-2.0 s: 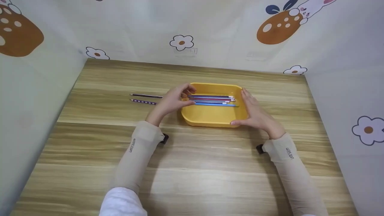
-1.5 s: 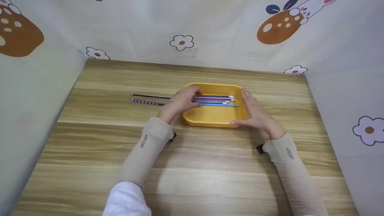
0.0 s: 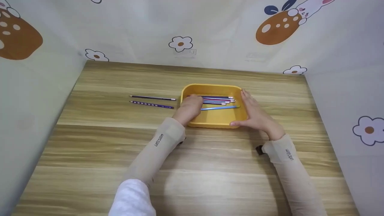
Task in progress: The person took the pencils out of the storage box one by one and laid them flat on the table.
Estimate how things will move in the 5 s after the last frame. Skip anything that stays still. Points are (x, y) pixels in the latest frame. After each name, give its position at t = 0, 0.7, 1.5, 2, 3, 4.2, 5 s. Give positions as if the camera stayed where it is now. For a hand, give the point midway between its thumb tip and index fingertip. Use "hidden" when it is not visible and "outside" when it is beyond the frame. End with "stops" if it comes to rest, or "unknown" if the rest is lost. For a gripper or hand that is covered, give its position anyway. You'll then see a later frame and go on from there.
light blue pencil with green tip: (217, 109) (217, 106) (219, 104) (217, 98) (185, 82) (155, 81) (153, 90)
left hand: (195, 109) (198, 109) (200, 100) (193, 96) (158, 84) (131, 85) (130, 90)

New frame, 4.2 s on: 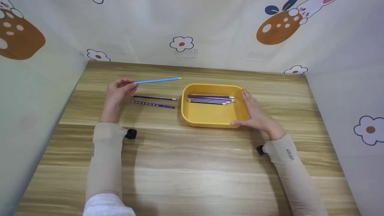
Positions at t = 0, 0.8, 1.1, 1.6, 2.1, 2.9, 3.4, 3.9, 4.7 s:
light blue pencil with green tip: (157, 81) (154, 90) stops
left hand: (132, 85) (131, 90) (129, 92) (131, 93) (133, 91) (142, 86) (154, 84) (170, 83) (192, 91)

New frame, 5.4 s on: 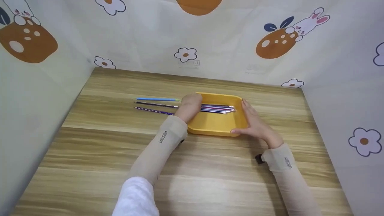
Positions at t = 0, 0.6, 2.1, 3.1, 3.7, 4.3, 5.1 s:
long dark blue striped pencil: (211, 105) (213, 109) (203, 92) (156, 89) (157, 94) stops
left hand: (194, 106) (196, 106) (180, 85) (134, 87) (135, 94) (137, 96) (137, 96)

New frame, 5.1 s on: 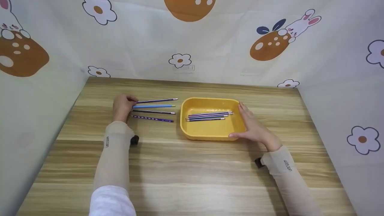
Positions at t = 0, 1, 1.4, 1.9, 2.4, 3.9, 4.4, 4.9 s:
left hand: (133, 104) (139, 94) (155, 92) (172, 96) (189, 106) (191, 121) (197, 120) (198, 112)

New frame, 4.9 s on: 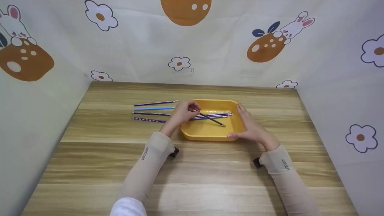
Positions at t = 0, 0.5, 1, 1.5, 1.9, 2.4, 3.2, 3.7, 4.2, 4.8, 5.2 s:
short dark blue striped pencil: (209, 118) (209, 114) (206, 109) (188, 99) (169, 93) (154, 93) (149, 98) stops
left hand: (197, 113) (194, 110) (188, 106) (170, 98) (152, 94) (138, 95) (134, 101) (136, 101) (137, 101) (143, 95) (151, 93)

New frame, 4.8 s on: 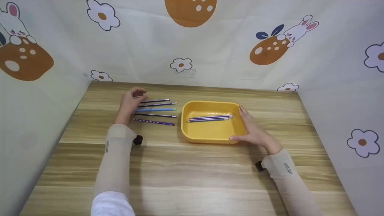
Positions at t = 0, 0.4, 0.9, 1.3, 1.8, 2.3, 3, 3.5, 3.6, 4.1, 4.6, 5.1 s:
left hand: (144, 96) (152, 94) (166, 97) (175, 102) (190, 107) (203, 111) (208, 121) (206, 123) stops

